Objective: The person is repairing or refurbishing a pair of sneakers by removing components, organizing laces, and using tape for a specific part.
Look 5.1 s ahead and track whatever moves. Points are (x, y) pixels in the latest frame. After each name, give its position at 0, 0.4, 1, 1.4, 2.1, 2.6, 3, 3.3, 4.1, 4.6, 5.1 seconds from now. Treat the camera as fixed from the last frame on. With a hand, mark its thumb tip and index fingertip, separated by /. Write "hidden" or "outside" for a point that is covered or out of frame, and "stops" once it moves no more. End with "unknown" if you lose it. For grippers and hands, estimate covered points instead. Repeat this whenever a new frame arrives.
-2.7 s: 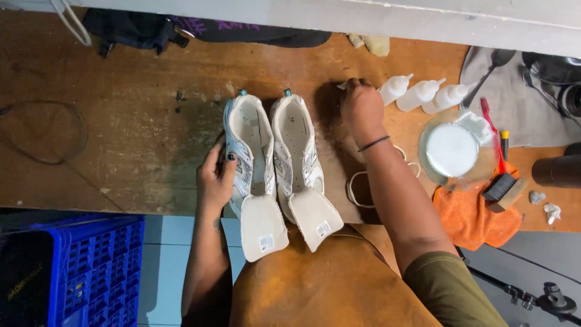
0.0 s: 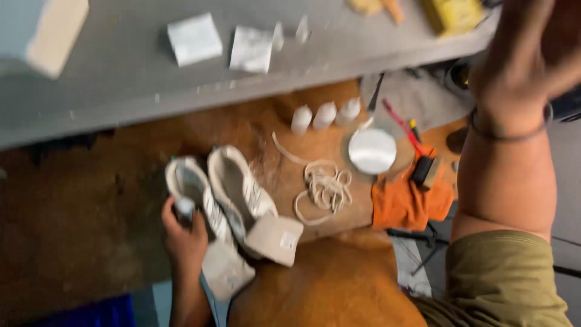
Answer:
roll of clear packing tape: hidden (286, 178) (287, 217) (281, 198) (277, 199) (277, 206) (274, 215) (278, 220) (294, 228) (300, 227) (311, 206)
white shoelace: (325, 186) (320, 204) (321, 194) stops
left hand: (194, 215)/(171, 200) (244, 217)/(234, 201) (263, 234)/(255, 201) (270, 229)/(243, 186) (245, 226)/(243, 211) (248, 221)/(242, 216) (239, 223)/(246, 227) (247, 222)/(249, 223) (268, 225)/(271, 227) (268, 219)/(272, 218) (246, 222)/(244, 210)

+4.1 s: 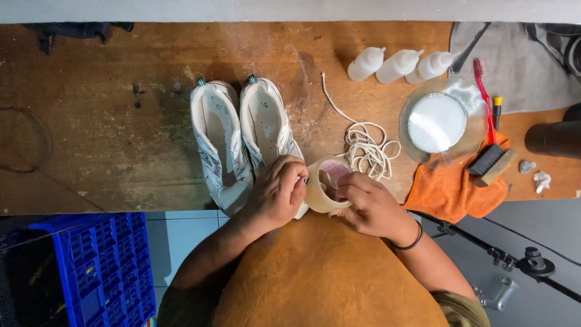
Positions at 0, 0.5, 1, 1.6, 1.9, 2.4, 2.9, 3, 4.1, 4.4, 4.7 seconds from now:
white sneaker: (221, 144) (221, 144) (214, 144) (197, 140) (177, 141) (158, 132) stops
white sneaker: (270, 134) (270, 134) (268, 138) (254, 138) (234, 142) (209, 144) stops
roll of clear packing tape: (328, 185) (335, 185) (351, 163) (341, 165) (341, 172) (324, 182) (313, 187) (311, 184) (297, 183) stops
left hand: (300, 176)/(302, 178) (301, 170)/(305, 170) (271, 160)/(271, 147) (225, 155)/(236, 139) (202, 147)/(209, 136) (240, 173)/(246, 153) (282, 189)/(280, 186) (280, 185)/(281, 181) (305, 202)/(298, 203) (301, 204)/(300, 199) (300, 203)/(302, 194)
right hand: (331, 211)/(340, 199) (344, 213)/(352, 198) (347, 192)/(360, 179) (342, 201)/(348, 182) (342, 207)/(349, 187) (327, 216)/(337, 200) (318, 215)/(329, 201) (318, 213)/(329, 199) (316, 191)/(315, 177) (314, 177)/(316, 180) (319, 173)/(320, 179)

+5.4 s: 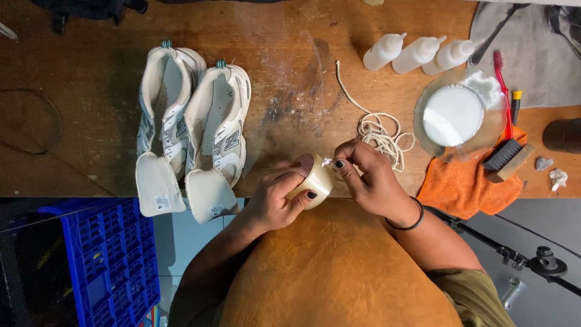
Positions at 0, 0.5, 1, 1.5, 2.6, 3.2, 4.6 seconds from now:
roll of clear packing tape: (311, 181) (310, 167) (308, 185) (308, 192) (312, 162) (317, 164) (320, 168)
white shoelace: (383, 140) (383, 140) (383, 140) (383, 140) (359, 169) (361, 169) (374, 157)
left hand: (311, 188)/(305, 188) (308, 174)/(319, 161) (310, 171)/(313, 171) (307, 170)/(310, 171) (308, 148)/(308, 147) (311, 148)/(320, 142) (318, 151)/(321, 142)
right hand: (338, 159)/(339, 165) (326, 169)/(329, 171) (322, 174)/(321, 174) (322, 170)/(321, 177) (351, 150)/(348, 140) (335, 150)/(336, 144) (330, 149)/(333, 147)

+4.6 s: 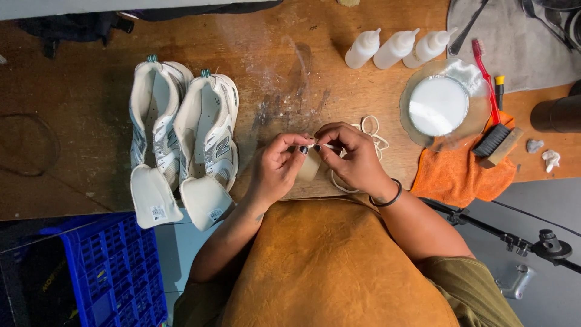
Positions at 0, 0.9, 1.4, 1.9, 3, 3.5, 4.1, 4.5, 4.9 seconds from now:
white shoelace: (361, 150) (361, 152) (371, 140) (353, 157) (356, 149) (358, 141) (352, 149) (330, 170) (325, 170)
left hand: (305, 148)/(307, 140) (304, 144)/(308, 140) (306, 145)/(314, 143) (306, 148)/(312, 153) (304, 146)/(308, 142) (301, 143)/(308, 146) (308, 142)/(311, 138) (308, 147)/(305, 147) (304, 151)/(300, 150)
right hand: (317, 146)/(320, 143) (320, 147)/(319, 141) (323, 148)/(324, 150) (318, 152)/(319, 150) (317, 144)/(317, 144) (316, 147)/(317, 145) (315, 148)/(315, 146) (309, 149)/(311, 154) (303, 156)/(303, 155)

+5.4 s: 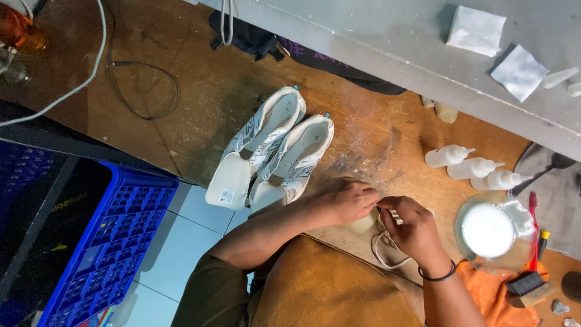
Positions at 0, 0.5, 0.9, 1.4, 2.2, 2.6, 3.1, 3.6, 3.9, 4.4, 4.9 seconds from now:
roll of clear packing tape: (363, 222) (356, 239) (354, 244) (354, 243) (357, 244) (360, 244) (358, 243) (358, 245) (357, 245) (366, 242) (374, 243)
white shoelace: (394, 234) (394, 234) (395, 234) (403, 228) (416, 225) (420, 227) (419, 226) (419, 227) (418, 226) (434, 226) (421, 228)
left hand: (373, 207)/(372, 204) (363, 215)/(361, 214) (356, 215)/(360, 219) (358, 213)/(362, 216) (360, 216)/(360, 216) (363, 216)/(363, 215) (361, 214)/(361, 217) (357, 214)/(359, 219) (365, 217)/(363, 218) (369, 219)/(370, 219) (373, 219)/(374, 220)
right hand: (381, 208)/(386, 215) (377, 220)/(373, 221) (374, 223)/(370, 223) (375, 225)/(368, 221) (373, 221)/(370, 217) (374, 223)/(372, 219) (373, 223)/(372, 220) (373, 225)/(373, 224) (374, 226)/(374, 224) (405, 223)/(406, 220) (559, 250)/(557, 249)

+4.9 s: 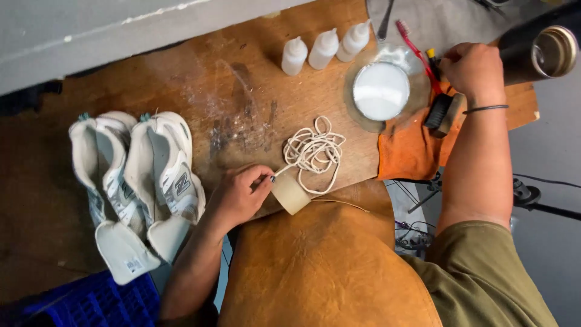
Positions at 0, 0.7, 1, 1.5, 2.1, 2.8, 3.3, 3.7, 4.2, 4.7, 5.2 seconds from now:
roll of clear packing tape: (290, 193) (273, 199) (269, 200) (269, 200) (270, 204) (273, 203) (272, 200) (271, 200) (267, 204) (251, 205) (251, 205)
white shoelace: (313, 152) (307, 155) (304, 151) (305, 150) (307, 150) (308, 150) (309, 149) (309, 150) (309, 151) (297, 153) (296, 169)
small black and yellow screwdriver: (435, 64) (446, 98) (308, 196) (302, 197) (286, 201) (297, 200) (290, 192) (288, 202) (281, 199) (295, 167) (262, 117)
left hand: (268, 180)/(270, 178) (268, 181)/(270, 182) (263, 181)/(265, 183) (266, 181)/(266, 184) (263, 183)/(264, 186) (264, 183)/(263, 183) (263, 184)/(263, 182) (261, 182)/(260, 181) (254, 182)/(257, 180) (226, 167)/(230, 166) (245, 163)/(247, 161)
right hand: (447, 61)/(446, 59) (435, 98)/(426, 97) (296, 204)/(301, 196) (285, 201)/(298, 196) (273, 200)/(287, 199) (282, 200)/(292, 195) (278, 192)/(291, 190) (283, 202)/(284, 194) (282, 202)/(276, 198) (286, 168)/(284, 164) (267, 122)/(259, 112)

